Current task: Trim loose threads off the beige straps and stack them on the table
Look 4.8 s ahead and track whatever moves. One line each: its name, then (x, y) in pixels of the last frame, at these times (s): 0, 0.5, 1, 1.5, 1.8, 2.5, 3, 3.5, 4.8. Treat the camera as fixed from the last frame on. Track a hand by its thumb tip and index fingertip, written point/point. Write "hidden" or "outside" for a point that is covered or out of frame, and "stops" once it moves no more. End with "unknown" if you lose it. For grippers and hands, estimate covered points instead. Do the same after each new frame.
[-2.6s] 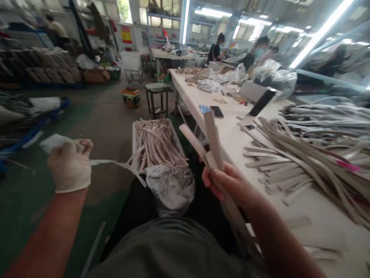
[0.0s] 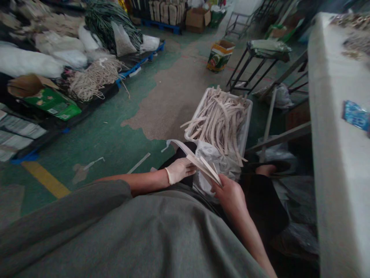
bunch of beige straps: (213, 175) (211, 168) (215, 171) (220, 187) (241, 188) (283, 192) (253, 182) (299, 208) hidden
beige strap: hidden hidden (195, 157) (199, 172) (201, 169) (212, 194) (233, 197) (233, 167) (261, 109)
thin white plastic sleeve: (176, 145) (189, 152) hidden hidden hidden hidden hidden hidden hidden
left hand: (195, 158)/(196, 161) (206, 164)/(207, 168) (210, 170)/(211, 175) (206, 171)/(213, 177) (205, 168)/(213, 179) (233, 173)/(233, 179) (249, 195)/(240, 198) (227, 182)/(217, 184) (263, 103)/(270, 101)
right hand: (211, 181)/(212, 187) (211, 176)/(210, 182) (213, 178)/(212, 184) (218, 188)/(214, 178) (227, 182)/(222, 181) (278, 179)/(260, 175) (244, 181)/(236, 178) (281, 202)/(274, 194) unknown

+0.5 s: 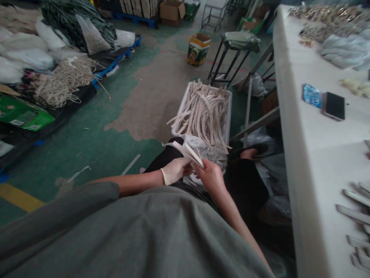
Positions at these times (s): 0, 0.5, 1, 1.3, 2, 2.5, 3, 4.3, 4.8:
bunch of beige straps: (197, 158) (200, 160) (205, 174) (224, 172) (258, 169) (232, 164) (274, 181) hidden (247, 195)
beige strap: hidden (181, 150) (185, 164) (187, 161) (198, 182) (217, 181) (217, 154) (237, 97) hidden
white plastic bag: (207, 156) (207, 156) (207, 156) (207, 156) (207, 156) (207, 156) (207, 156) (207, 156) (213, 164)
left hand: (192, 155)/(193, 159) (196, 160)/(197, 165) (192, 162)/(199, 167) (191, 159)/(200, 169) (215, 160)/(217, 165) (230, 177)/(223, 181) (213, 169)/(205, 173) (237, 91)/(244, 88) (207, 161)/(211, 158)
right hand: (197, 166)/(197, 171) (199, 168)/(199, 173) (203, 176)/(199, 167) (211, 168)/(207, 169) (252, 158)/(239, 157) (224, 165)/(218, 163) (259, 179)/(254, 173) unknown

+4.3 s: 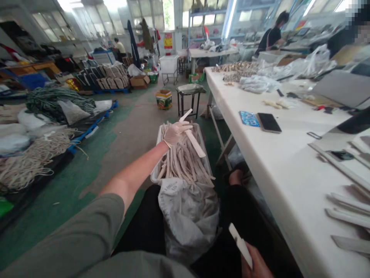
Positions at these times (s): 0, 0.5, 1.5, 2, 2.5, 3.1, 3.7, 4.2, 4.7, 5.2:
bunch of beige straps: hidden (243, 244) (215, 208) (207, 204) (230, 182) (210, 202) (187, 230) (173, 238) (172, 237) (176, 237)
thin white plastic sleeve: hidden hidden hidden (184, 214) (195, 207) (135, 175) (152, 204) (151, 202) (155, 203) (151, 208)
white plastic bag: (188, 216) (190, 212) (181, 234) (181, 217) stops
left hand: (187, 130)/(192, 127) (192, 203)/(196, 197) (181, 217)/(185, 210) (178, 232)/(186, 208) (175, 247)/(177, 239) (116, 143)/(127, 148) (159, 201)/(159, 207) (159, 198)/(160, 204) (165, 208)/(166, 209) (166, 213)/(166, 217)

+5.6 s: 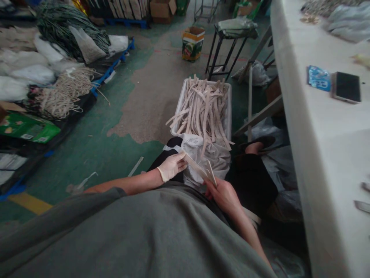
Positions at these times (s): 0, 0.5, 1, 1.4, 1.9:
bunch of beige straps: (213, 176) (201, 160) (199, 157) (204, 160) (227, 159)
beige strap: (197, 168) (180, 149) (180, 149) (185, 150) (191, 157)
thin white plastic sleeve: (175, 150) (161, 137) hidden hidden hidden
left hand: (187, 153)/(185, 156) (184, 149)/(184, 154) (188, 150)/(189, 156) (192, 152)/(192, 157) (192, 155)/(195, 160)
right hand: (202, 176)/(201, 185) (197, 164)/(200, 176) (197, 163)/(200, 176) (200, 165)/(202, 177) (212, 159)/(206, 159)

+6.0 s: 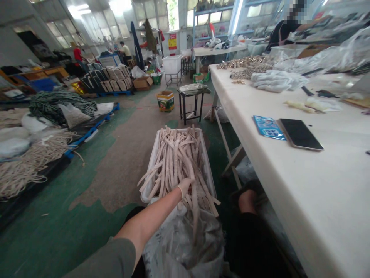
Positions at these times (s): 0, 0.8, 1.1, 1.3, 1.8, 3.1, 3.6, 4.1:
beige strap: (194, 199) (185, 136) hidden hidden hidden hidden hidden hidden
thin white plastic sleeve: hidden hidden hidden hidden hidden outside (164, 269) (169, 266)
white plastic bag: (184, 243) (184, 243) (184, 243) (184, 243) (183, 270) (176, 257) stops
left hand: (198, 177)/(197, 179) (188, 130)/(190, 127) (184, 162)/(184, 159) (191, 202)/(190, 205) (182, 245)/(176, 245) (175, 267)/(169, 276) (174, 256)/(168, 258) (175, 246)/(172, 254)

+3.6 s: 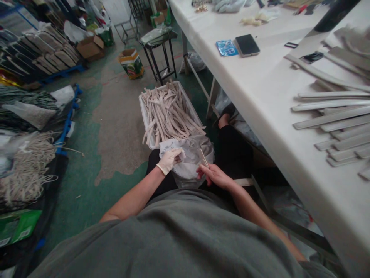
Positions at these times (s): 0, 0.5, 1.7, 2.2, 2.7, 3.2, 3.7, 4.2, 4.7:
bunch of beige straps: (206, 164) (195, 165) (188, 158) (169, 168) (173, 167) (187, 164) (186, 165) (188, 158) (207, 179)
beige strap: hidden hidden (168, 151) (147, 173) (155, 170) (161, 166) (162, 166) (169, 171) (164, 172)
thin white plastic sleeve: (180, 156) (182, 150) (151, 141) (115, 172) (135, 167) hidden hidden hidden hidden
left hand: (184, 148)/(181, 152) (183, 141)/(182, 146) (171, 151)/(172, 153) (145, 169)/(147, 172) (155, 167)/(155, 171) (158, 164)/(160, 168) (158, 164)/(162, 166) (165, 166)/(165, 169) (173, 174)/(178, 175)
right hand: (197, 167)/(197, 173) (187, 171)/(188, 180) (186, 163)/(189, 174) (167, 174)/(178, 182) (172, 171)/(181, 180) (178, 170)/(187, 177) (180, 172)/(189, 177) (179, 163)/(178, 161) (177, 177)/(172, 178)

